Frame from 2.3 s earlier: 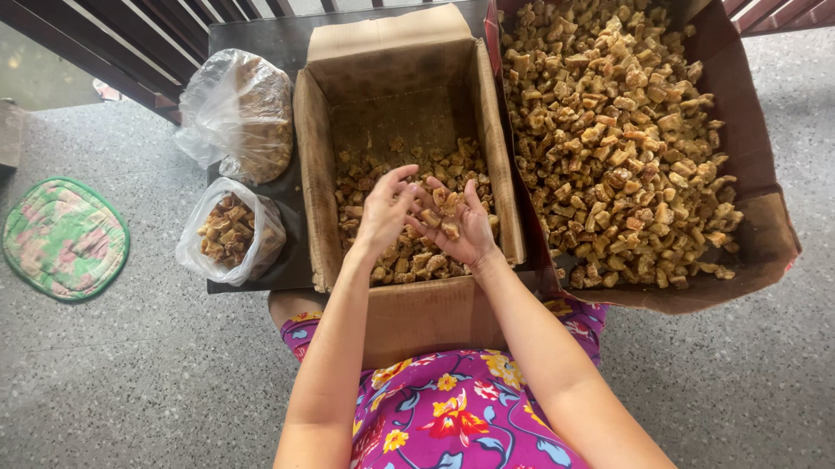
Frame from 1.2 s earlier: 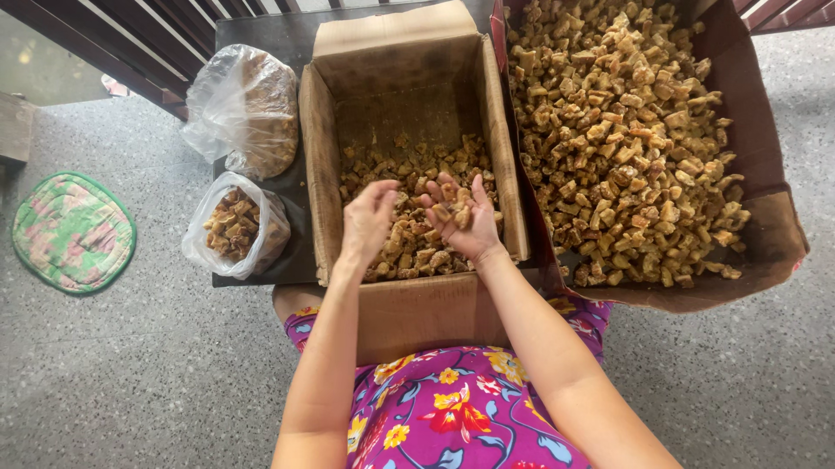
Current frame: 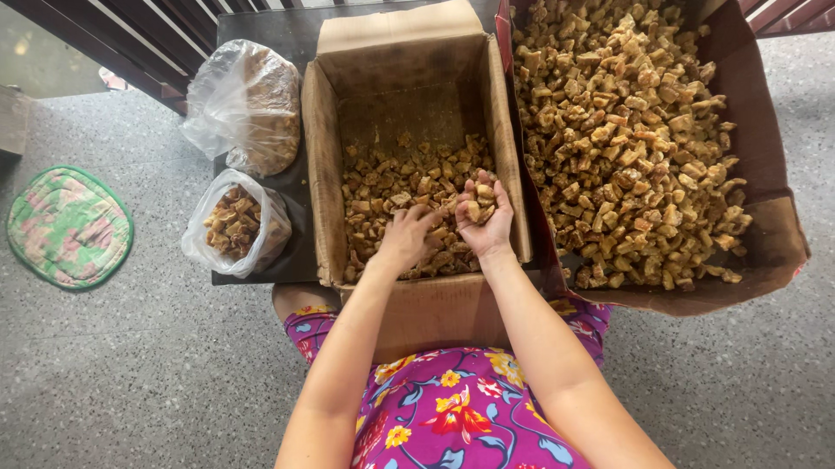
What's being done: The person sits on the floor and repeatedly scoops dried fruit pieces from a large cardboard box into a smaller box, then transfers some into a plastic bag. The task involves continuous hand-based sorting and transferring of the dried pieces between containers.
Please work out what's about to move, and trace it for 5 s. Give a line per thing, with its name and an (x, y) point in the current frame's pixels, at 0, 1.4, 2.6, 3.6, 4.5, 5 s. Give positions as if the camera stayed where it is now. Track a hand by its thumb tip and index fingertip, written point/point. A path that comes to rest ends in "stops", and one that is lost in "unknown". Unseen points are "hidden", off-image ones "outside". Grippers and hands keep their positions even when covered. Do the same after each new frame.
handful of golden dried pieces: hidden hidden hidden hidden (439, 214) (467, 207)
left hand: (436, 241)/(439, 210) (437, 263)/(445, 242) (391, 227)/(382, 207) (425, 276)/(400, 244) (447, 181)/(454, 170) (462, 270)/(447, 231)
right hand: (497, 182)/(484, 175) (490, 179)/(471, 172) (485, 174)/(466, 182) (439, 224)/(437, 214) (456, 180)/(423, 183) (493, 176)/(468, 172)

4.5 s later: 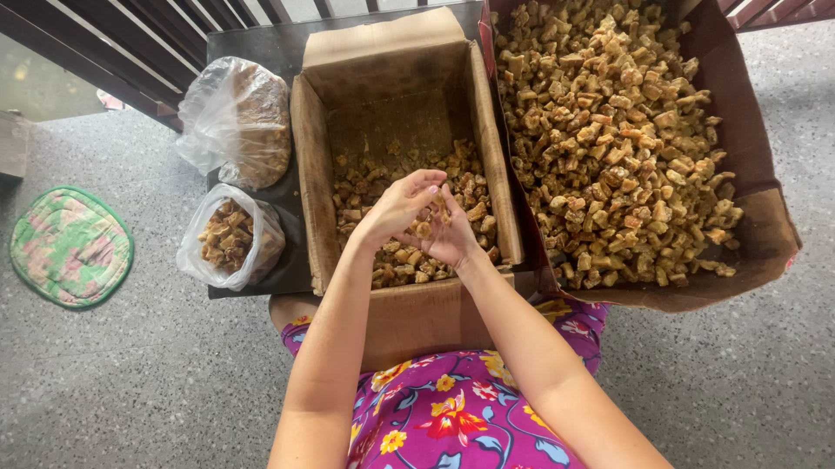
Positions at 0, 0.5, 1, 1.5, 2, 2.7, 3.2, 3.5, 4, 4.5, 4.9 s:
handful of golden dried pieces: (432, 219) (458, 211) (461, 211) (445, 214) (440, 216) (436, 220) (448, 222) (560, 189) hidden hidden hidden
left hand: (437, 186)/(444, 175) (456, 274)/(440, 236) (397, 259)/(392, 230) (418, 196)/(421, 182) (414, 197)/(420, 176) (409, 184)/(415, 170) (367, 219)/(363, 210) (374, 225)/(367, 212) (386, 231)/(371, 204) (386, 237)/(358, 221) (397, 261)/(385, 246)
right hand: (447, 185)/(415, 188) (484, 180)/(458, 176) (480, 180)/(457, 177) (467, 182)/(435, 178) (458, 185)/(423, 182) (449, 189)/(418, 196) (448, 191)/(432, 194) (587, 162)/(564, 169) (516, 158)/(521, 139) (429, 210)/(451, 182) (427, 236)/(442, 212)

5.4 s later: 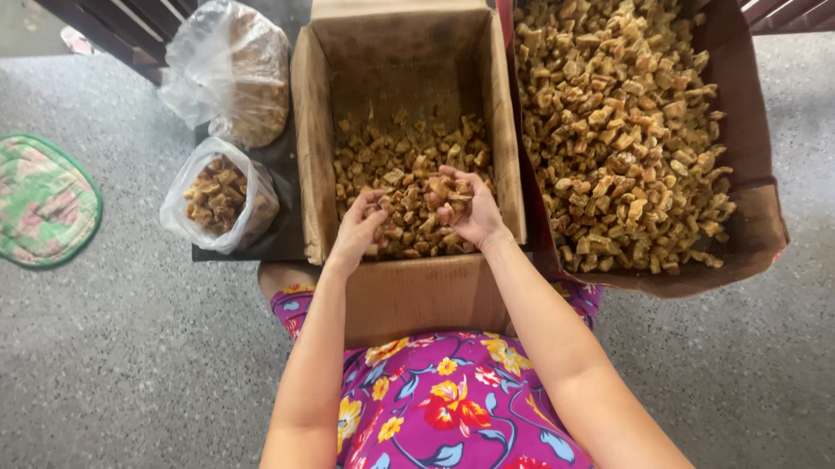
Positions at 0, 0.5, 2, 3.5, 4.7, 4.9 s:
handful of golden dried pieces: (450, 195) (438, 199) (425, 198) (431, 192) stops
left hand: (384, 211)/(386, 195) (433, 176)/(437, 160) (403, 213)/(415, 205) (187, 236)/(156, 204) (201, 232)/(182, 206) (198, 231)/(163, 201)
right hand: (462, 175)/(443, 169) (456, 165)/(422, 174) (448, 167)/(421, 170) (450, 165)/(428, 165) stops

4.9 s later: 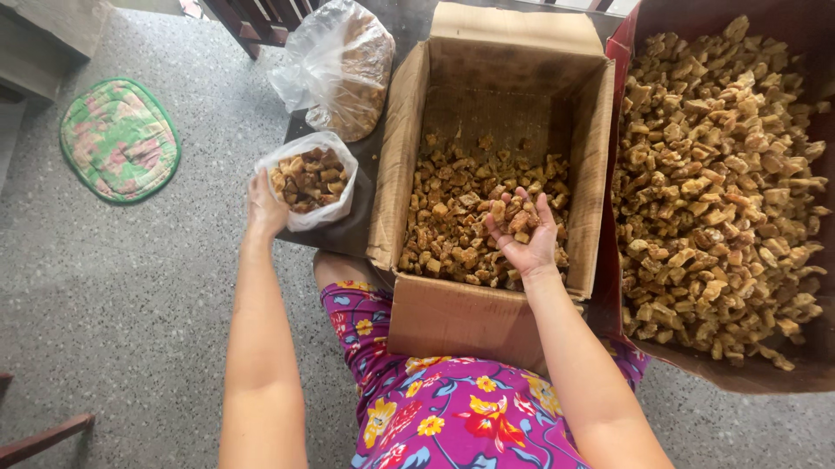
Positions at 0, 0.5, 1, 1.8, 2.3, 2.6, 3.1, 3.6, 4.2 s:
handful of golden dried pieces: (517, 215) (532, 215) (556, 219) (527, 227) (526, 225) (523, 227) (525, 229) hidden hidden
left hand: (279, 196)/(256, 160) (301, 181)/(275, 151) (507, 263)/(506, 225) (504, 226)/(533, 196) (499, 242)/(510, 220) (496, 234)/(509, 211) (484, 216)/(491, 207) (480, 213)/(491, 211) (485, 224)/(479, 217)
right hand: (543, 194)/(522, 192) (568, 196)/(542, 186) (593, 204)/(570, 193) (557, 204)/(525, 195) (553, 204)/(523, 191) (549, 205)/(523, 191) (550, 205)/(525, 195) (694, 220)/(733, 201) (487, 242)/(489, 225)

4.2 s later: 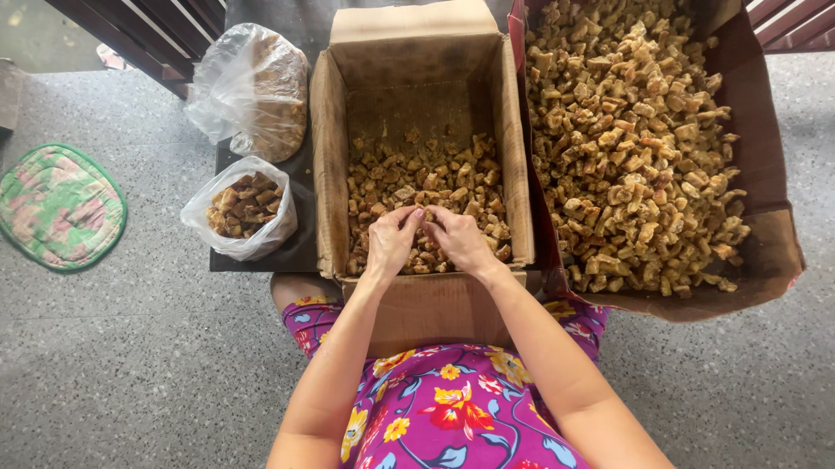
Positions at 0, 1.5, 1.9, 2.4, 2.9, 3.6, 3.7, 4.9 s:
handful of golden dried pieces: hidden (483, 203) (452, 208) (477, 190) (479, 195) (444, 221) (446, 221) hidden
left hand: (418, 210)/(414, 205) (408, 225)/(415, 204) (442, 185)/(451, 173) (421, 202)/(427, 192) (429, 223)/(435, 219) (419, 203)/(428, 208) (421, 199)/(430, 202) (445, 255)/(448, 236)
right hand: (424, 227)/(425, 210) (487, 182)/(473, 182) (472, 178)/(441, 181) (504, 173)/(482, 165) (505, 180)/(492, 180) (445, 189)/(426, 198) (457, 182)/(433, 191) (660, 147)/(660, 139)

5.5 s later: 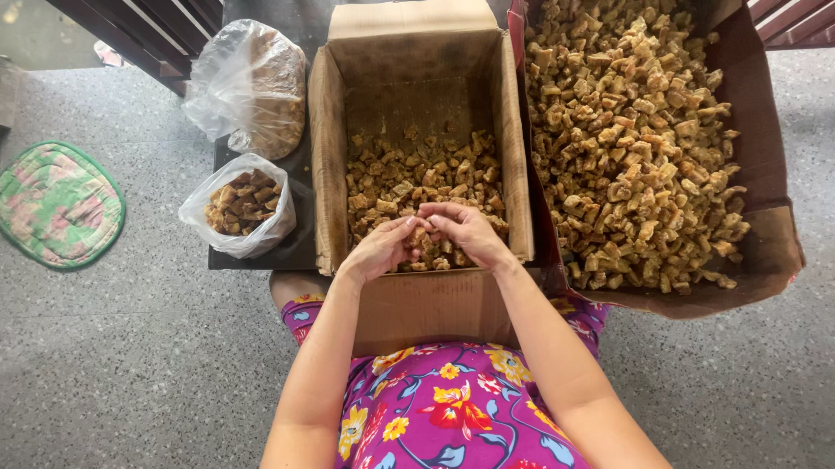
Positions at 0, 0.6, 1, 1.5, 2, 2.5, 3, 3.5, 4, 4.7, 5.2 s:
handful of golden dried pieces: hidden hidden hidden hidden (471, 204) (447, 206) (452, 198) (456, 195) (454, 195) (438, 223) (441, 222)
left hand: (413, 218)/(430, 226) (394, 201)/(399, 198) (413, 233)/(411, 213) (417, 244)/(419, 224) (411, 243)/(414, 223) (428, 183)/(429, 181) (428, 176)/(445, 167) (420, 198)/(424, 190) (421, 197)/(424, 181) (432, 190)/(425, 183) (436, 179)/(430, 181)
right hand: (434, 217)/(423, 204) (468, 206)/(469, 191) (447, 242)/(447, 209) (453, 246)/(460, 220) (476, 201)/(465, 192) (497, 170)/(447, 167) (482, 169)/(443, 167) (484, 173)/(455, 160) (480, 170)/(457, 165) (435, 191)/(418, 195) (439, 190)/(425, 196)

